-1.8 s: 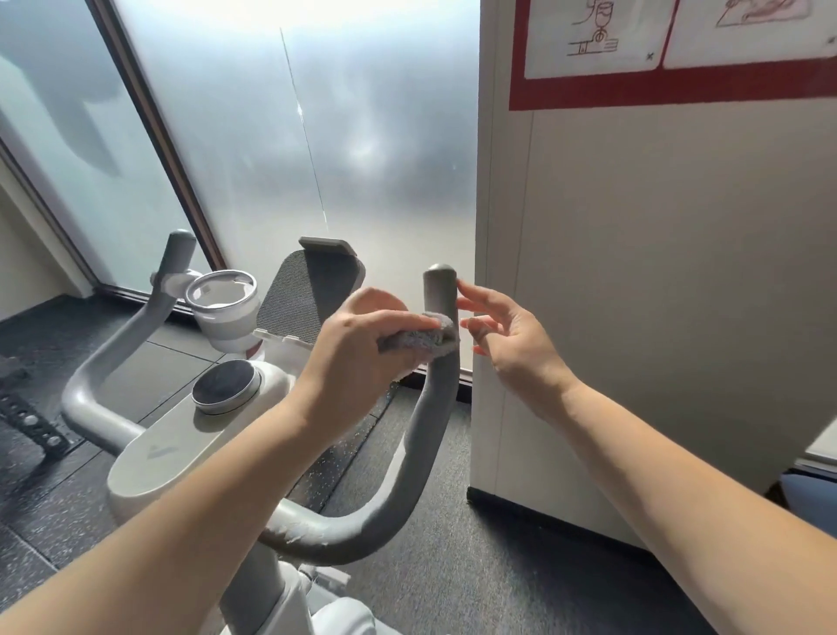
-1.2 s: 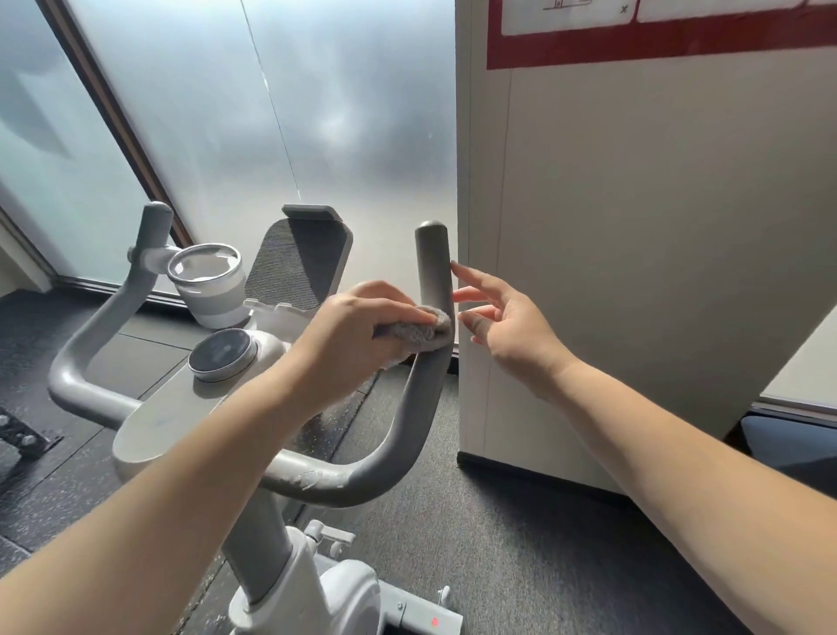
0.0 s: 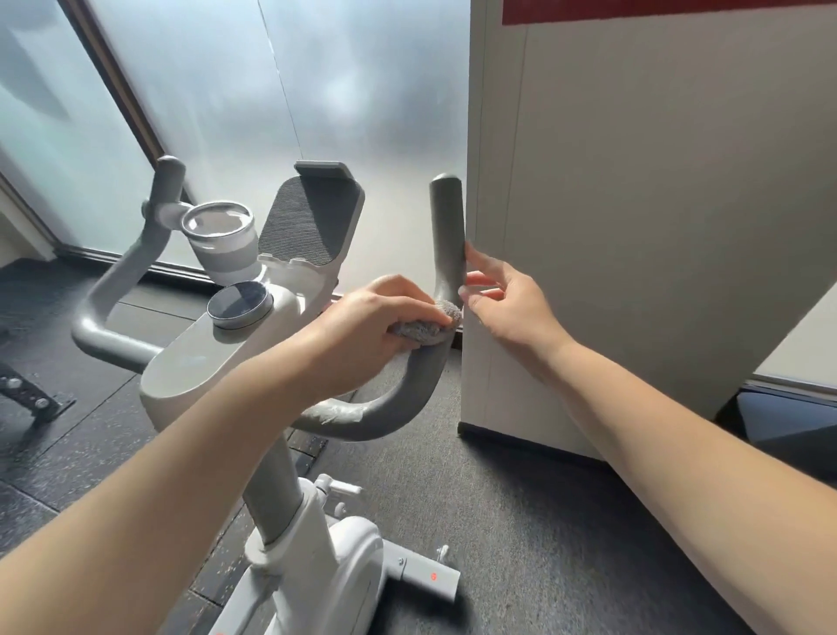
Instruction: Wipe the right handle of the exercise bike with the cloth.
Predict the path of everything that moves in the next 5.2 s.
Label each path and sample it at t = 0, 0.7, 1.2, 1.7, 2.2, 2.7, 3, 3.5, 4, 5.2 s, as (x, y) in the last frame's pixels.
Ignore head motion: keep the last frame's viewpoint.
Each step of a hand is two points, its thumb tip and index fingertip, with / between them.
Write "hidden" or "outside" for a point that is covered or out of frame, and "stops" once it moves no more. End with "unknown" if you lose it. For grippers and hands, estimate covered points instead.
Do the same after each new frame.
gray cloth: (429, 326) (418, 351) (387, 399) (323, 416) (264, 386) (335, 406) (265, 389) (252, 384) (251, 382) (390, 396)
left hand: (413, 338)/(447, 317) (394, 353)/(441, 344) (377, 395)/(407, 396) (311, 405)/(333, 421) (256, 397)/(279, 392) (330, 422)/(347, 393) (261, 402)/(282, 387) (250, 419)/(256, 398) (252, 406)/(282, 377) (402, 405)/(400, 389)
right hand: (464, 289)/(463, 244) (443, 296)/(463, 243) (425, 321)/(464, 280) (423, 326)/(461, 293) (424, 327)/(459, 294) (425, 327)/(459, 292) (426, 327)/(461, 293) (427, 328)/(462, 294) (427, 328)/(462, 293) (443, 325)/(461, 293)

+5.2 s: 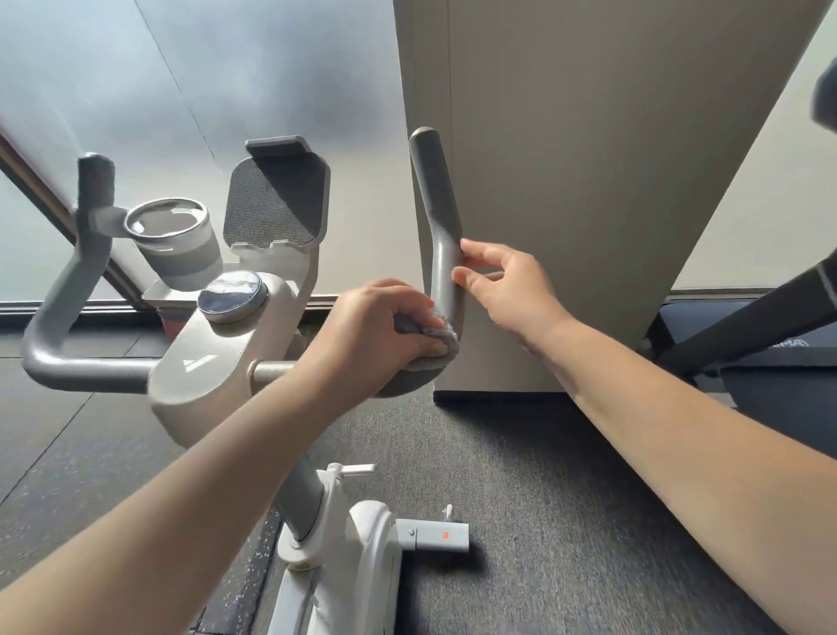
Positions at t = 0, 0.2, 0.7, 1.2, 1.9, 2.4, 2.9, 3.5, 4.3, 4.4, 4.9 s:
gray cloth: (430, 342) (444, 300) (489, 206) (512, 218) (452, 180) (455, 172) (452, 182) (474, 265) (471, 322) (469, 333) (362, 428)
left hand: (443, 348)/(439, 332) (456, 297)/(445, 284) (498, 208)/(492, 183) (472, 248)/(478, 174) (389, 250)/(419, 199) (458, 260)/(448, 210) (455, 291)/(446, 249) (439, 342)/(444, 300) (321, 362)/(325, 347) (315, 362)/(318, 351) (270, 379)/(277, 362)
right hand: (456, 269)/(462, 239) (477, 269)/(466, 244) (521, 200)/(490, 214) (510, 224)/(507, 200) (444, 168)/(441, 174) (451, 164)/(451, 156) (455, 178)/(446, 166) (470, 261)/(475, 254) (472, 312)/(479, 307) (469, 324)/(480, 318) (366, 410)/(383, 404)

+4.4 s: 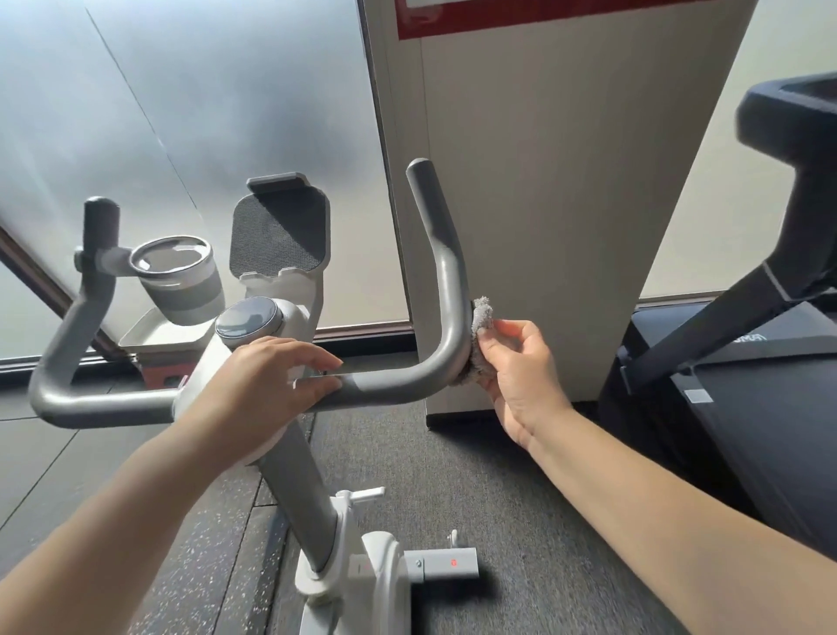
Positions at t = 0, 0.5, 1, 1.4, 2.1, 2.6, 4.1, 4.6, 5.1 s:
gray cloth: (479, 338) (388, 436) (305, 447) (387, 440) (465, 316) (306, 356) (429, 346) (419, 298) (391, 207)
left hand: (341, 375)/(341, 365) (297, 396)/(303, 378) (278, 400)/(293, 376) (281, 399)/(294, 377) (282, 402)/(294, 371) (275, 373)/(278, 351) (367, 376)/(365, 363) stops
right hand: (479, 329)/(488, 323) (390, 418)/(406, 411) (306, 426)/(317, 416) (395, 418)/(408, 412) (450, 324)/(465, 290) (280, 365)/(287, 352) (426, 320)/(409, 346) (422, 289)/(409, 301) (406, 205)/(395, 215)

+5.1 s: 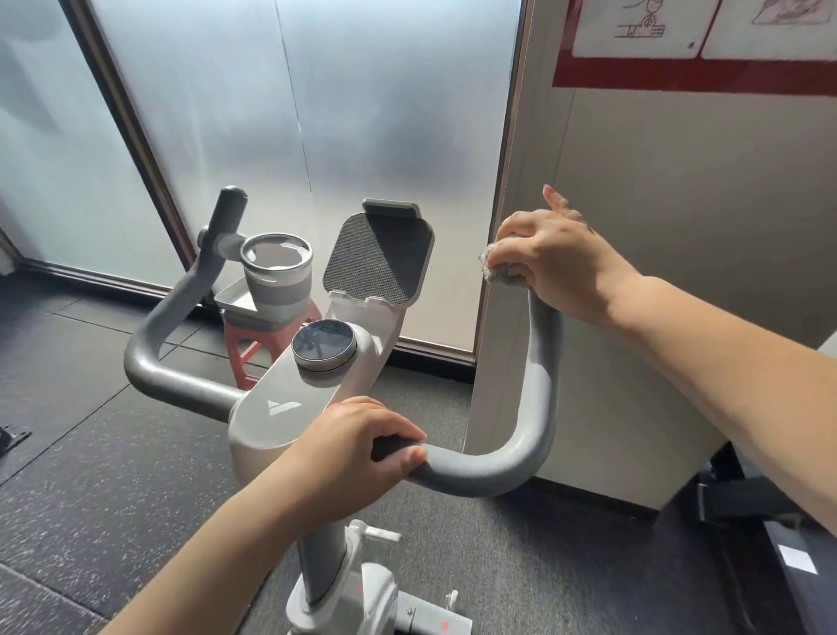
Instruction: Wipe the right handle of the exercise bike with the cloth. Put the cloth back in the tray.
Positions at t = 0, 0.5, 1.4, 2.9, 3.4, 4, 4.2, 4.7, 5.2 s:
gray cloth: (498, 267) (502, 339) (503, 344) outside outside hidden hidden hidden hidden
left hand: (426, 450)/(428, 434) (425, 452)/(428, 434) (424, 446)/(427, 436) outside outside unknown
right hand: (515, 270)/(500, 276) (518, 323)/(493, 334) (522, 332)/(497, 335) outside outside unknown

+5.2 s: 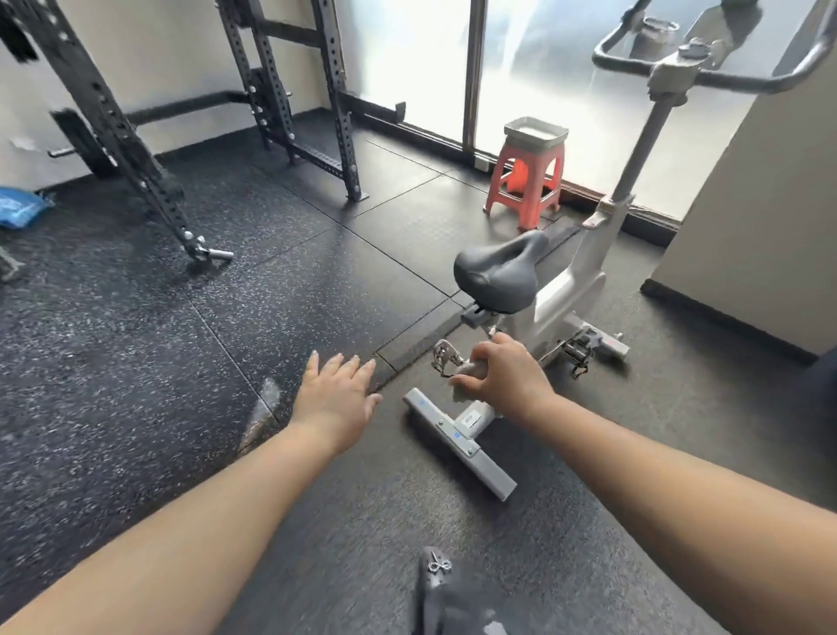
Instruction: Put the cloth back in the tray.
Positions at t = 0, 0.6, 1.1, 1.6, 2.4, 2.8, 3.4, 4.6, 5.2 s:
gray cloth: (469, 377) hidden hidden (364, 205) (415, 145) (437, 126) (497, 87) (543, 60) (547, 53)
left hand: (376, 384)/(369, 350) (292, 298)/(287, 275) (263, 242)/(269, 224) (311, 200)/(318, 185) (373, 138)/(377, 131) (404, 124)/(411, 117) (469, 73)/(474, 63) (532, 51)/(542, 40) (543, 53)/(546, 52)
right hand: (444, 380)/(469, 369) (363, 283)/(341, 266) (338, 242)/(332, 240) (360, 202)/(364, 201) (411, 141)/(416, 143) (433, 123)/(439, 125) (495, 84)/(498, 85) (546, 41)/(549, 57) (546, 48)/(552, 43)

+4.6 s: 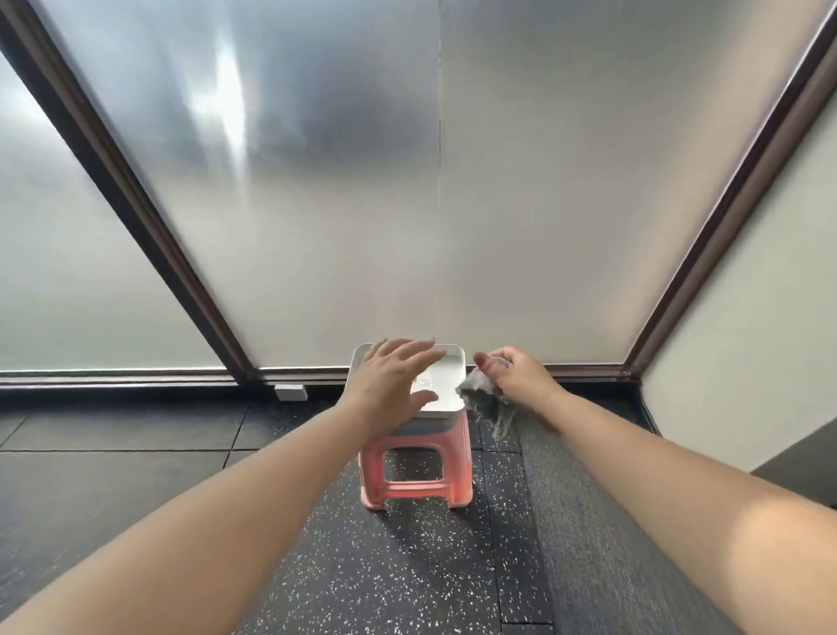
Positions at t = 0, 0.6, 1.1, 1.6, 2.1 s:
gray cloth: (487, 395) (414, 304) (394, 293) (406, 345) (409, 377)
left hand: (438, 386)/(445, 341) (403, 308)/(404, 296) (389, 289)/(383, 279) (399, 340)/(400, 322) (402, 389)/(406, 364)
right hand: (468, 348)/(479, 363) (404, 295)/(406, 272) (400, 292)/(409, 277) (411, 348)/(418, 336) (413, 386)/(417, 383)

